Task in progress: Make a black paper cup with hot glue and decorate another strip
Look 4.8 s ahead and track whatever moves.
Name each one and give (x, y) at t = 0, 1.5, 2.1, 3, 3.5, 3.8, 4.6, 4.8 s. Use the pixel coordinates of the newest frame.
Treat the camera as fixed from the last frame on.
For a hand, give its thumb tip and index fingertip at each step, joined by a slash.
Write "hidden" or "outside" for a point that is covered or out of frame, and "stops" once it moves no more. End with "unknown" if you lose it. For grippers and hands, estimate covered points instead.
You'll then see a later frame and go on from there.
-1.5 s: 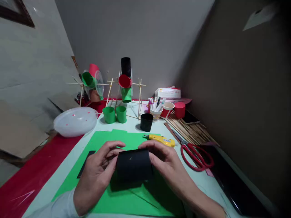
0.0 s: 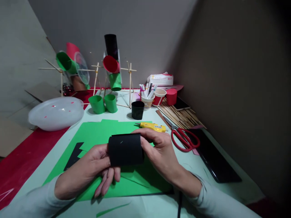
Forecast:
folded black paper: (126, 150) (118, 146) (117, 153) (125, 159) (120, 149) (120, 149) (118, 150) (119, 147)
left hand: (126, 156)/(120, 176) (108, 142)/(112, 139) (110, 149)/(113, 145) (118, 158)/(120, 152) (106, 146)/(106, 147) (105, 146)/(106, 152) (112, 142)/(108, 151) (113, 141)/(111, 144)
right hand: (139, 137)/(128, 138) (130, 141)/(132, 156) (129, 142)/(126, 137) (125, 151)/(125, 152) (119, 158)/(125, 146) (122, 155)/(126, 151) (122, 150)/(123, 146) (120, 149)/(122, 154)

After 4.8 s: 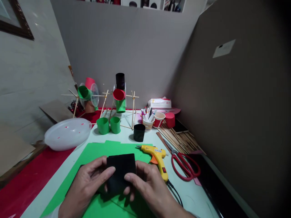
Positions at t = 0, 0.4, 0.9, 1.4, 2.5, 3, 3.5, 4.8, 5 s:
folded black paper: (121, 172) (121, 180) (121, 178) (113, 158) (105, 148) (108, 152) (113, 160) (117, 166) (116, 167)
red-handled scissors: (180, 159) (180, 159) (180, 159) hidden hidden hidden (146, 167) (142, 175) (139, 175)
left hand: (116, 166)/(113, 168) (120, 171)/(113, 180) unknown
right hand: (122, 174)/(123, 180) (123, 177)/(131, 187) (127, 174)/(127, 183) (160, 148)/(157, 152) unknown

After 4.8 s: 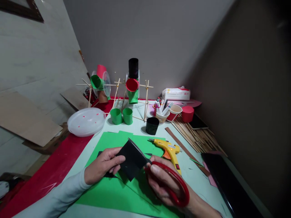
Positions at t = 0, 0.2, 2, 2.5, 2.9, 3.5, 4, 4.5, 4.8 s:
folded black paper: (132, 160) (131, 160) (142, 164) (148, 157) (151, 152) (143, 156) (122, 134) (123, 134) (126, 140)
small black paper square: hidden hidden hidden (128, 154) (129, 158) (129, 159) stops
red-handled scissors: (158, 174) (155, 174) (163, 157) (166, 158) (171, 155) (165, 160) (159, 168) (159, 169) (161, 167)
right hand: (150, 162)/(149, 169) (151, 165)/(146, 166) (149, 160)/(155, 149) (152, 157)/(160, 146) (158, 151)/(164, 143) (150, 161)/(159, 148) (155, 172)/(148, 167) (160, 169)/(147, 171) (164, 165)/(150, 169)

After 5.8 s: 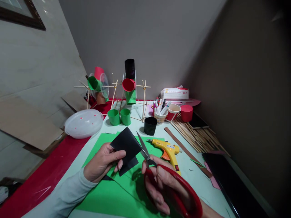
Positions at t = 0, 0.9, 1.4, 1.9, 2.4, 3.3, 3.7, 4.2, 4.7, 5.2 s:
folded black paper: (126, 144) (118, 135) (138, 163) (136, 167) (135, 170) (131, 187) (129, 190) (132, 172) (137, 163) (141, 168)
red-handled scissors: (156, 171) (152, 170) (161, 162) (157, 165) (156, 166) (150, 175) (150, 175) (157, 167) (161, 159) (165, 155)
left hand: (132, 157)/(125, 159) (122, 141)/(117, 138) (136, 167)/(137, 149) (134, 152)/(134, 153) (137, 158)/(133, 161) (145, 171)/(143, 174) (141, 166)/(138, 176) (120, 138)/(121, 148) (139, 162)/(126, 188) (142, 168)/(130, 178)
right hand: (157, 165)/(146, 172) (146, 173)/(147, 174) (143, 163)/(153, 151) (139, 171)/(149, 154) (138, 174)/(148, 155) (136, 188)/(145, 165) (137, 185)/(143, 165) (145, 169)/(150, 154) (145, 164)/(153, 149) (150, 158)/(155, 145)

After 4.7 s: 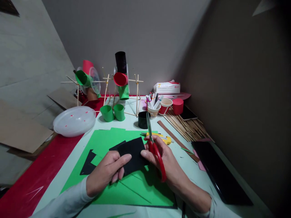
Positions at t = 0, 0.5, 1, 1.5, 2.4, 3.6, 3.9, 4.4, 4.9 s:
folded black paper: (132, 155) (135, 159) (135, 158) (135, 158) (131, 151) (110, 129) (112, 131) (110, 129) (115, 133)
red-handled scissors: (154, 149) (157, 145) (156, 148) (157, 147) (154, 149) (145, 164) (146, 161) stops
left hand: (133, 154)/(121, 179) (137, 159)/(125, 170) (133, 157)/(131, 160) (137, 158)/(131, 163) (132, 152)/(127, 159) (112, 132)/(104, 141) (116, 134)/(108, 141) (114, 131)/(104, 142) (116, 134)/(112, 141)
right hand: (138, 155)/(147, 141) (143, 149)/(148, 137) (141, 152)/(147, 139) (143, 150)/(149, 138) (139, 159)/(146, 142) (144, 164)/(135, 174) (150, 161)/(136, 170) (150, 162)/(136, 170) (151, 159)/(137, 168)

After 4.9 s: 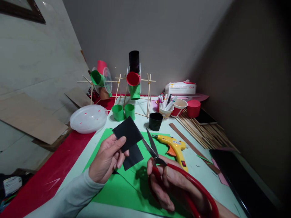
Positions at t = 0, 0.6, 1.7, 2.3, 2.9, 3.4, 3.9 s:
folded black paper: (127, 133) (132, 139) (140, 149) (134, 143) (131, 149) (130, 153) (128, 151)
red-handled scissors: (164, 168) (161, 171) (162, 168) (194, 149) (188, 132) (191, 130) (191, 130)
brown paper strip: (190, 145) (190, 145) (190, 145) (190, 145) (190, 145) (190, 145) (189, 136)
left hand: (130, 135)/(124, 142) (135, 142)/(124, 152) (141, 150)/(133, 160) (138, 147)/(126, 153) unknown
right hand: (168, 166)/(150, 173) (159, 162)/(151, 177) (163, 158)/(152, 155) (189, 141)/(192, 143) (191, 138)/(193, 131) (191, 148)/(191, 141) (192, 150)/(194, 144)

